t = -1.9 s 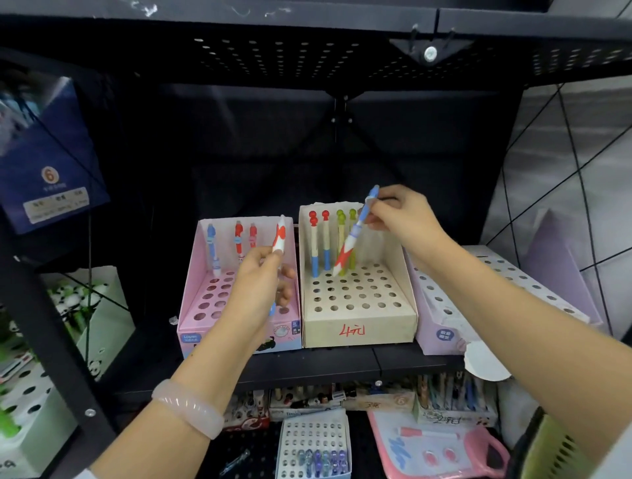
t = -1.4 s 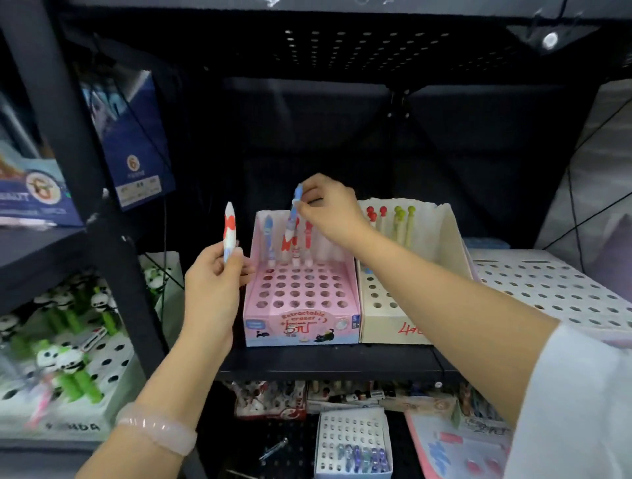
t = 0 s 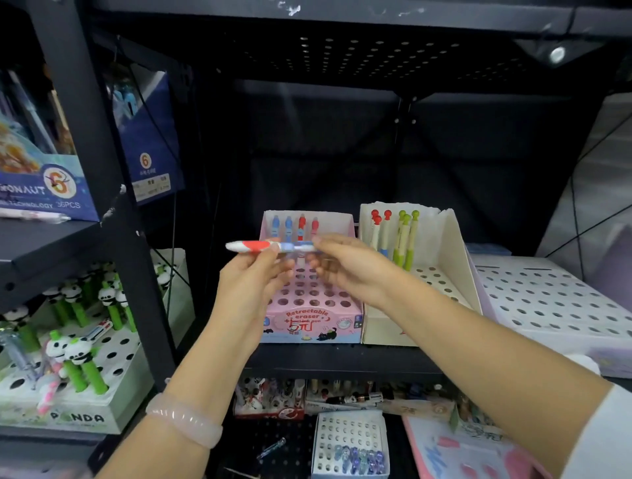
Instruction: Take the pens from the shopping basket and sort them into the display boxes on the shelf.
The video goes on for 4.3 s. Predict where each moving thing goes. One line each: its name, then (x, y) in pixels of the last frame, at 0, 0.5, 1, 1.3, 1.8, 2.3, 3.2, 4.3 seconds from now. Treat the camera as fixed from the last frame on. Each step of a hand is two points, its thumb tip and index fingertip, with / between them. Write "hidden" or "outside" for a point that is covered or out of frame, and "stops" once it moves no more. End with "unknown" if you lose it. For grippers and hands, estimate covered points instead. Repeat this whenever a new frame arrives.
blue, white and red retractable pen: (272, 247) (296, 235) (273, 244) stops
left hand: (275, 244)/(284, 243) (269, 256)/(274, 247) (253, 297)/(264, 264) (257, 292)/(257, 263) (468, 332)/(483, 311) outside outside (476, 375)/(474, 368)
right hand: (310, 242)/(300, 243) (308, 211)/(309, 200) (277, 236)/(274, 226) (285, 242)/(277, 222) (485, 344)/(474, 343) outside outside (463, 308)/(445, 318)

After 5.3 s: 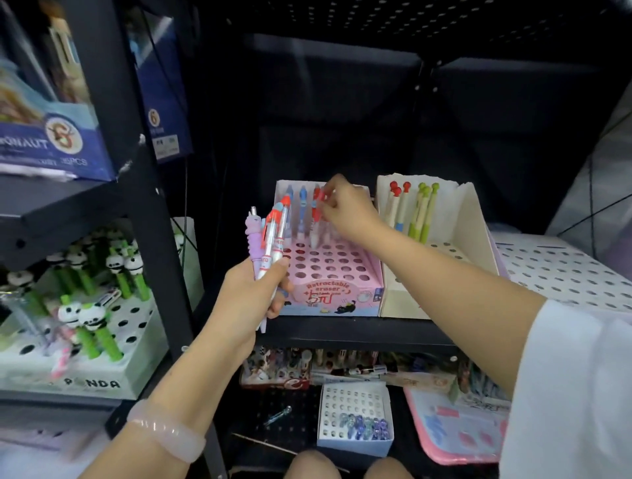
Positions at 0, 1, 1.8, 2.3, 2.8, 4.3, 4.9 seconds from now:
red and white retractable pen: (281, 232) (346, 202) (337, 214) (332, 221) stops
red and white retractable pen: (268, 257) (272, 259) (315, 247) (423, 233) (341, 204) (318, 226) (318, 226)
purple unicorn pen: (257, 257) (259, 258) (302, 246) (384, 238) (298, 233) (518, 207) (493, 219)
left hand: (283, 256)/(287, 261) (289, 257)/(282, 272) (331, 252)/(325, 261) (393, 236)/(407, 250) (296, 242)/(300, 235) (481, 239)/(480, 219) (476, 244)/(478, 223)
right hand: (319, 197)/(323, 190) (356, 171)/(349, 178) (333, 198)/(336, 222) (454, 196)/(445, 203) (350, 179)/(353, 180) (531, 178)/(529, 189) (495, 200)/(498, 213)

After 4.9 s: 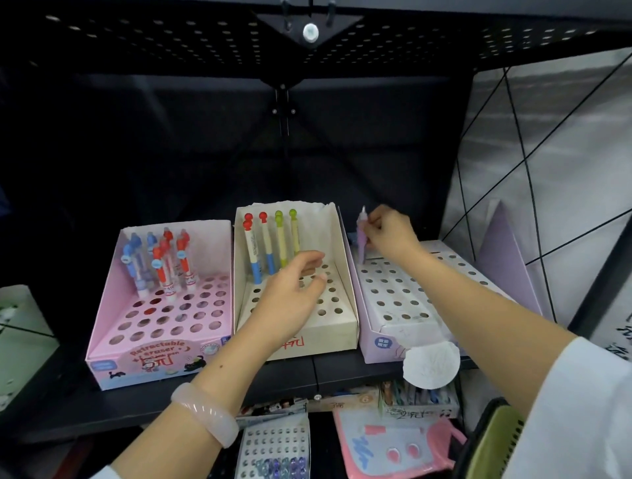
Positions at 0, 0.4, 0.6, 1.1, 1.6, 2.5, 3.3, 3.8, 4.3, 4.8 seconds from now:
green mushroom-top pen: hidden hidden hidden hidden hidden outside outside (389, 329) (283, 242) (247, 258)
red and light blue pen: hidden hidden hidden hidden hidden hidden (571, 424) (337, 313) (205, 267) (212, 261)
green mushroom-top pen: hidden hidden hidden hidden hidden outside (540, 462) (325, 349) (208, 300) (217, 297)
blue and white mushroom-top pen: hidden hidden hidden hidden hidden hidden (524, 454) (312, 348) (197, 304) (206, 298)
green mushroom-top pen: hidden hidden hidden hidden hidden outside (509, 429) (297, 333) (179, 291) (188, 288)
light blue unicorn pen: hidden hidden hidden hidden hidden hidden outside (314, 428) (207, 374) (214, 371)
left hand: (323, 271)/(328, 248) (338, 271)/(345, 247) (412, 300)/(423, 278) outside/(537, 478) outside outside/(530, 468) outside (339, 357)/(342, 373) (223, 305)/(224, 321) (230, 304)/(231, 318)
right hand: (361, 216)/(368, 227) (375, 231)/(377, 222) (431, 271)/(418, 263) outside outside (526, 470)/(520, 469) (532, 402)/(503, 396) (393, 248)/(392, 266) (302, 214)/(315, 217) (274, 228)/(280, 235)

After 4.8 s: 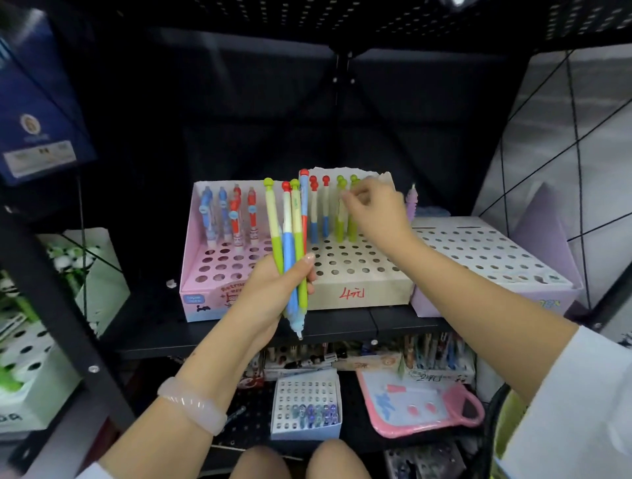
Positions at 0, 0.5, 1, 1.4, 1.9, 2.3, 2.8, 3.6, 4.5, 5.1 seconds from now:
red and light blue pen: (304, 210) (338, 184) (271, 191) (276, 185) (378, 185) (364, 206) (369, 199) stops
green mushroom-top pen: (299, 245) (282, 246) (198, 241) (206, 246) (273, 241) (288, 245) (317, 237) (348, 211) stops
blue and white mushroom-top pen: (289, 245) (269, 243) (181, 234) (190, 240) (257, 233) (274, 237) (297, 237) (289, 241) (345, 184) (331, 202)
blue and white mushroom-top pen: hidden hidden (190, 250) (197, 250) (265, 245) (281, 247) (305, 248) (296, 253) (287, 237) (282, 242)
green mushroom-top pen: (275, 235) (254, 231) (164, 227) (173, 233) (243, 227) (260, 230) (284, 230) (275, 234) (269, 232) (261, 238)
light blue unicorn pen: (296, 308) (278, 303) (201, 305) (206, 311) (267, 305) (279, 309) (304, 308) (295, 311) (285, 306) (280, 307)
left hand: (310, 253)/(311, 264) (286, 246)/(293, 253) (203, 239)/(211, 239) (212, 245)/(220, 246) (277, 242)/(285, 248) (292, 247)/(298, 250) (315, 244)/(322, 248) (308, 249)/(314, 256) (297, 239)/(300, 260) (286, 242)/(288, 265)
right hand: (344, 190)/(347, 197) (348, 154)/(343, 165) (268, 171)/(278, 174) (276, 160)/(284, 165) (380, 165)/(388, 169) (378, 204)/(381, 218) (312, 202)/(312, 218) (344, 198)/(352, 207) (349, 156)/(356, 164) (327, 182)/(336, 187)

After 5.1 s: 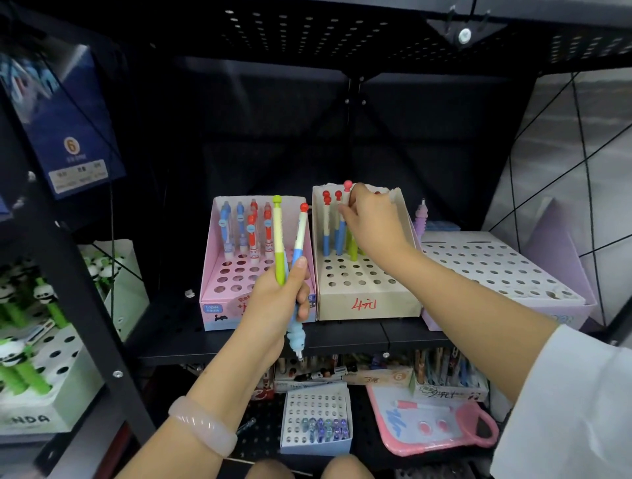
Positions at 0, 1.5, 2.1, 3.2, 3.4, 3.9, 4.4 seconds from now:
blue and white mushroom-top pen: (298, 255) (341, 219) (328, 231) stops
green mushroom-top pen: (278, 251) (283, 252) (294, 257) (367, 232) stops
light blue unicorn pen: (295, 318) (298, 301) (303, 297) (327, 279) (339, 254) (478, 194) (469, 210)
left hand: (301, 255)/(303, 277) (299, 258)/(306, 271) (310, 263)/(324, 276) (321, 248)/(333, 253) (324, 230)/(333, 223) (421, 234)/(438, 237) (447, 275)/(450, 266)
right hand: (340, 198)/(349, 203) (341, 196)/(346, 203) (311, 218)/(311, 231) (371, 227)/(378, 237) (379, 248)/(362, 224) (482, 184)/(475, 188) (470, 200)/(469, 205)

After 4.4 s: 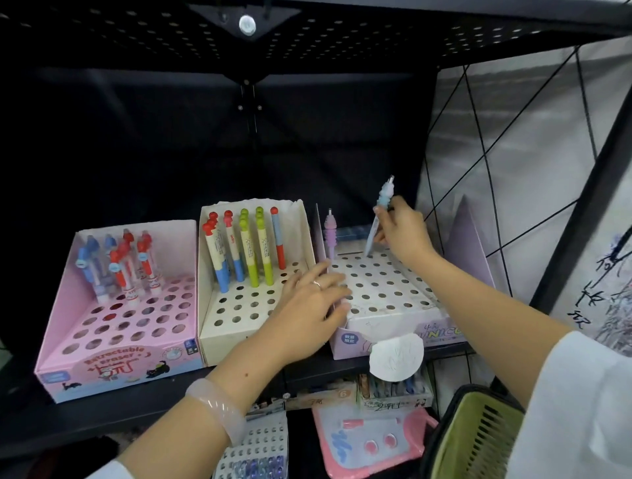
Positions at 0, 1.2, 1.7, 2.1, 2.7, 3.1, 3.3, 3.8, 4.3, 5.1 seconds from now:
light blue unicorn pen: (379, 215) (356, 233) stops
bunch of assorted pens: hidden hidden hidden hidden outside outside (525, 476) (357, 382) (223, 334) (121, 314)
green and white retractable pen: hidden hidden hidden hidden hidden outside outside (389, 411) (258, 365) (154, 270)
left hand: (348, 294)/(356, 282) (476, 392)/(483, 359) outside outside outside outside outside (393, 395)/(400, 390) (251, 328)/(257, 337) (157, 321)/(149, 324)
right hand: (377, 206)/(380, 210) (449, 297)/(437, 302) outside outside outside (519, 469)/(524, 473) (502, 444)/(504, 448) (423, 368)/(405, 341) (275, 326)/(263, 325) (151, 267)/(146, 270)

